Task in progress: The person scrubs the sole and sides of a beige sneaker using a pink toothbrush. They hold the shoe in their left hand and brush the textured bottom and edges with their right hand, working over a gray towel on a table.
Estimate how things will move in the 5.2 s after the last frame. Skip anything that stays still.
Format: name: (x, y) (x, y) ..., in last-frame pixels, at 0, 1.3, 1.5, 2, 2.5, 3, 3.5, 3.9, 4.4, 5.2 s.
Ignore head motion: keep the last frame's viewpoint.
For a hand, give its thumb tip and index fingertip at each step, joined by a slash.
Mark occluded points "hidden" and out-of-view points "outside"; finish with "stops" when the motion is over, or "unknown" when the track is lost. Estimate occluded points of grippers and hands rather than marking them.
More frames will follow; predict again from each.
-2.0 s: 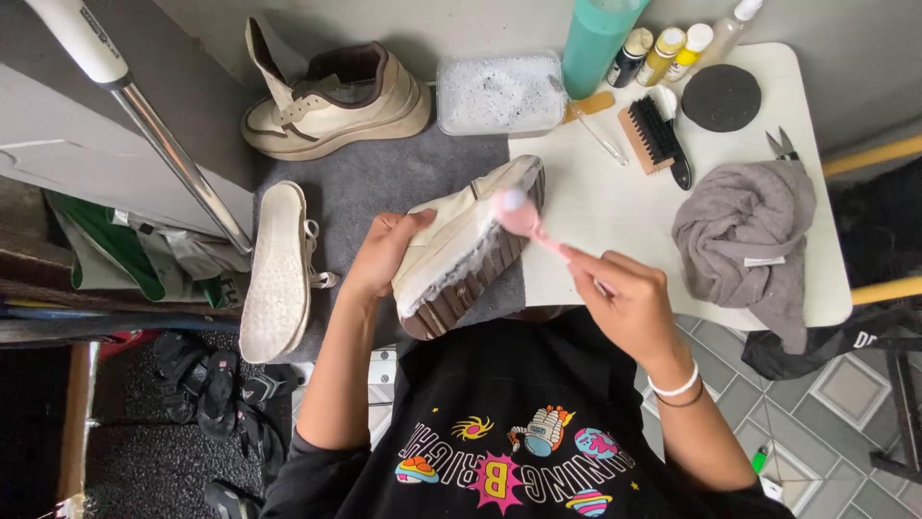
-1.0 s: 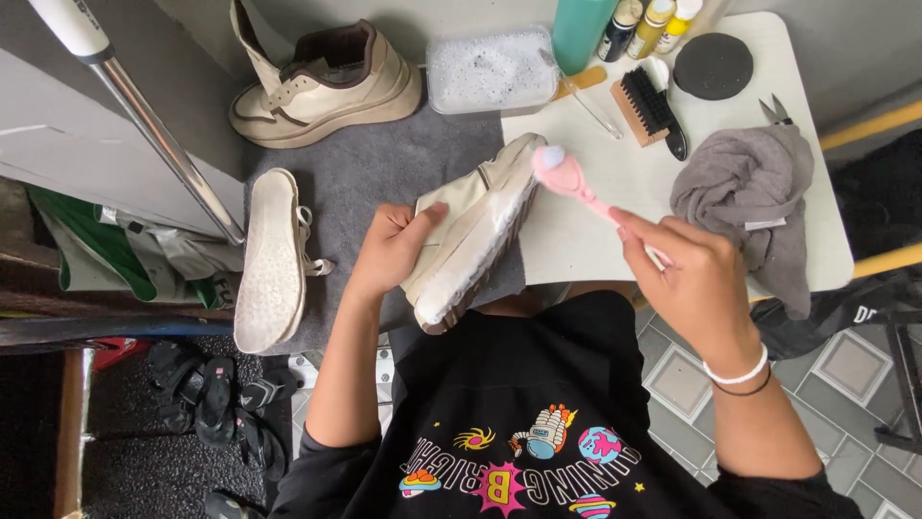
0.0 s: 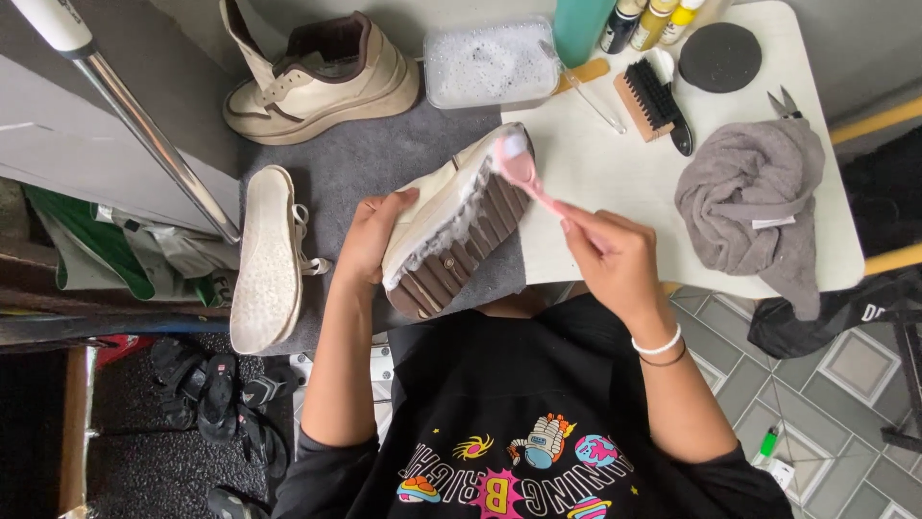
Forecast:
pink cleaning brush: (542, 195) (539, 198) (530, 207) (533, 196) (545, 184) (570, 161) (562, 168) (528, 208) (514, 229) (463, 291)
right hand: (570, 221)/(553, 205) (569, 223)/(555, 207) (562, 227)/(545, 213) (565, 218)/(550, 202) (570, 212)/(555, 195) (597, 196)/(582, 177) (584, 196)/(571, 176) (553, 229)/(538, 211) (543, 257)/(527, 237) (499, 314)/(479, 305)

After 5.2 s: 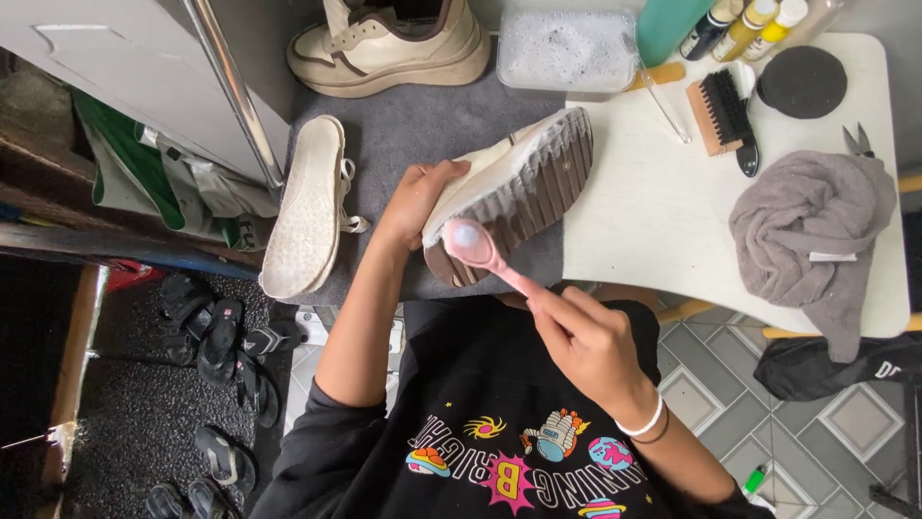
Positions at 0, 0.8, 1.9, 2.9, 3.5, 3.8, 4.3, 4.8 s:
beige sneaker with brown sole: (507, 192) (507, 191) (558, 211) (524, 188) (517, 191) (514, 195) stops
pink cleaning brush: (504, 271) (500, 269) (590, 284) (545, 290) (569, 253) (571, 251) (573, 236) (584, 206)
left hand: (467, 165)/(459, 194) (467, 167)/(461, 196) (542, 168)/(489, 192) (485, 149)/(479, 188) (480, 154)/(472, 192) (478, 161)/(470, 197) (475, 161)/(466, 199) (475, 169)/(465, 203)
right hand: (537, 301)/(520, 288) (538, 293)/(519, 281) (679, 316)/(645, 288) (582, 321)/(568, 305) (594, 285)/(584, 264) (594, 282)/(583, 264) (597, 265)/(587, 245) (608, 237)/(599, 218)

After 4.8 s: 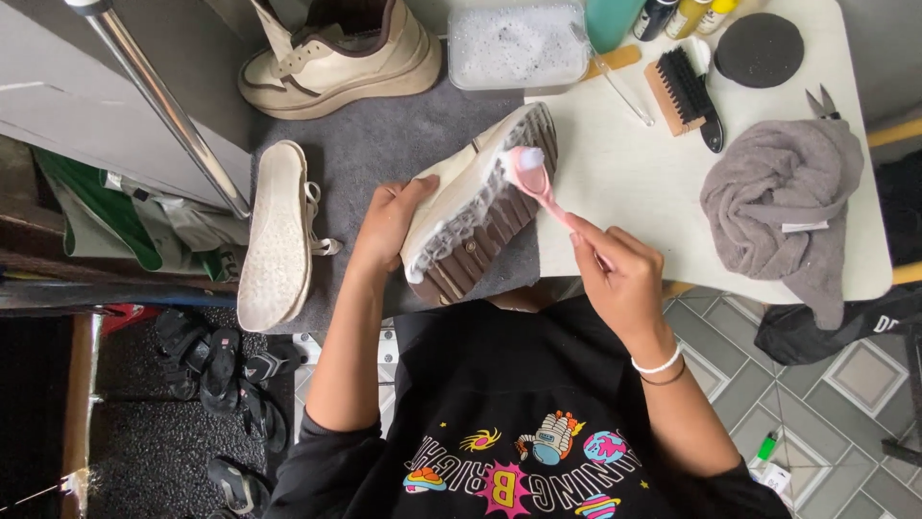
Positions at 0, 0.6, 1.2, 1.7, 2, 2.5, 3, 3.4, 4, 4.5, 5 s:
beige sneaker with brown sole: (478, 203) (478, 205) (479, 209) (479, 210) (486, 213) (492, 218) (500, 221) (507, 226) (512, 222) (510, 224) (503, 224)
pink cleaning brush: (552, 206) (543, 212) (551, 212) (550, 208) (601, 152) (597, 209) (623, 179) (628, 203) (592, 254) (650, 160) (639, 165)
left hand: (440, 180)/(434, 215) (440, 183)/(432, 217) (441, 183)/(435, 219) (441, 189)/(434, 225) (441, 193)/(432, 233) (457, 202)/(419, 241) (466, 207)/(425, 251) (476, 211)/(432, 255) (483, 199)/(432, 238) (480, 206)/(428, 245) (467, 213)/(421, 251)
right hand: (580, 234)/(567, 216) (574, 235)/(557, 220) (585, 228)/(571, 211) (582, 229)/(566, 210) (633, 179)/(613, 159) (644, 246)/(622, 218) (672, 218)/(651, 191) (680, 243)/(656, 216) (646, 293)/(623, 261) (691, 192)/(673, 167) (682, 194)/(667, 170)

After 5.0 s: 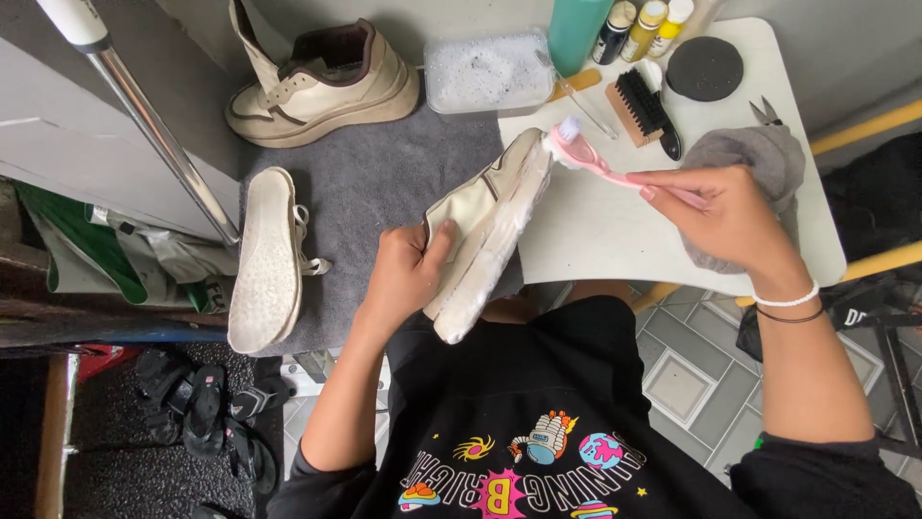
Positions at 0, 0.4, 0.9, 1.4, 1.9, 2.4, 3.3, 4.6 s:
beige sneaker with brown sole: (486, 234) (485, 233) (488, 226) (498, 214) (486, 215) (467, 217) (455, 216) (456, 180)
pink cleaning brush: (606, 173) (604, 174) (580, 230) (551, 292) (564, 236) (570, 190) (550, 159) (482, 238)
left hand: (450, 225)/(408, 264) (450, 224)/(410, 262) (459, 205)/(411, 239) (475, 190)/(425, 225) (458, 195)/(409, 229) (429, 195)/(414, 240) (412, 202)/(407, 239) (426, 141)/(426, 169)
right hand: (647, 196)/(632, 175) (646, 199)/(630, 179) (624, 263)/(605, 240) (607, 315)/(581, 297) (613, 263)/(592, 249) (610, 218)/(589, 209) (580, 188)/(568, 173) (536, 249)/(512, 241)

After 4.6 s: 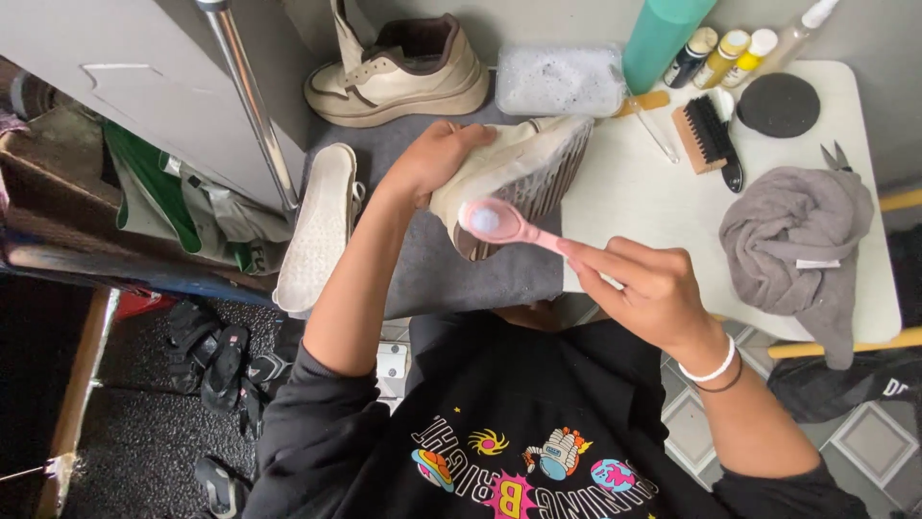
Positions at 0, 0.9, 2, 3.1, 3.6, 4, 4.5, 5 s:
pink cleaning brush: (532, 235) (513, 255) (528, 245) (544, 225) (542, 238) (545, 238) (565, 208) (559, 228)
left hand: (488, 137)/(483, 164) (488, 133)/(481, 162) (477, 135)/(471, 163) (474, 142)/(469, 167) (473, 146)/(471, 171) stops
right hand: (583, 253)/(561, 242) (573, 267)/(546, 259) (575, 255)/(552, 247) (582, 242)/(565, 229) (581, 250)/(561, 237) (580, 252)/(563, 241) (600, 228)/(585, 215) (594, 246)/(579, 236)

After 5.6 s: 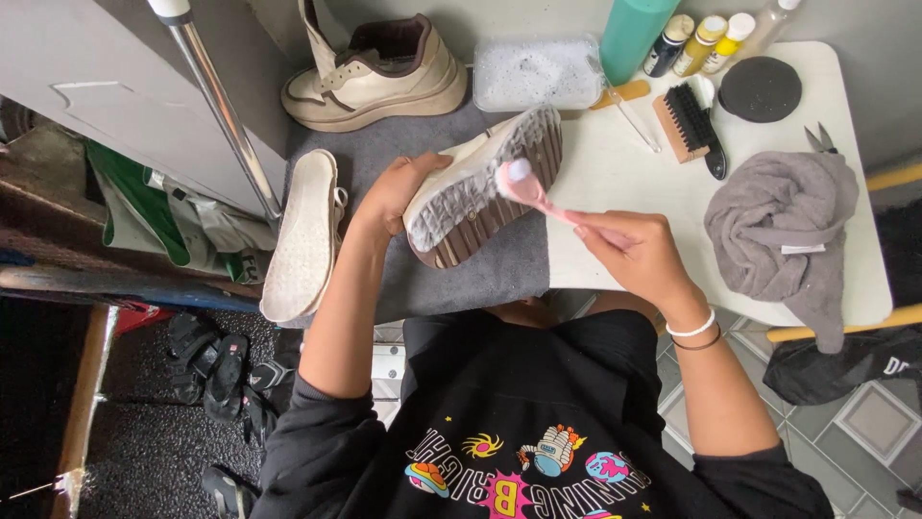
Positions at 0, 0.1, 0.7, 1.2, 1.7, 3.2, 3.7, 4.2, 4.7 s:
beige sneaker with brown sole: (481, 186) (483, 186) (483, 192) (481, 195) (482, 197) (500, 213) (506, 216) (514, 217) (514, 219)
pink cleaning brush: (549, 209) (556, 200) (562, 197) (574, 173) (568, 175) (617, 174) (626, 186) (628, 193) (613, 207)
left hand: (449, 158)/(450, 180) (451, 163)/(453, 185) (449, 169)/(450, 192) (445, 171)/(444, 196) (454, 172)/(449, 199) (457, 204)/(441, 247) (474, 210)/(433, 248) (483, 214)/(441, 256) (484, 216)/(443, 258)
right hand: (578, 226)/(563, 215) (588, 222)/(574, 211) (585, 219)/(576, 206) (596, 197)/(585, 179) (587, 204)/(578, 184) (643, 202)/(630, 183) (665, 216)/(650, 192) (669, 223)/(649, 201) (659, 236)/(640, 212)

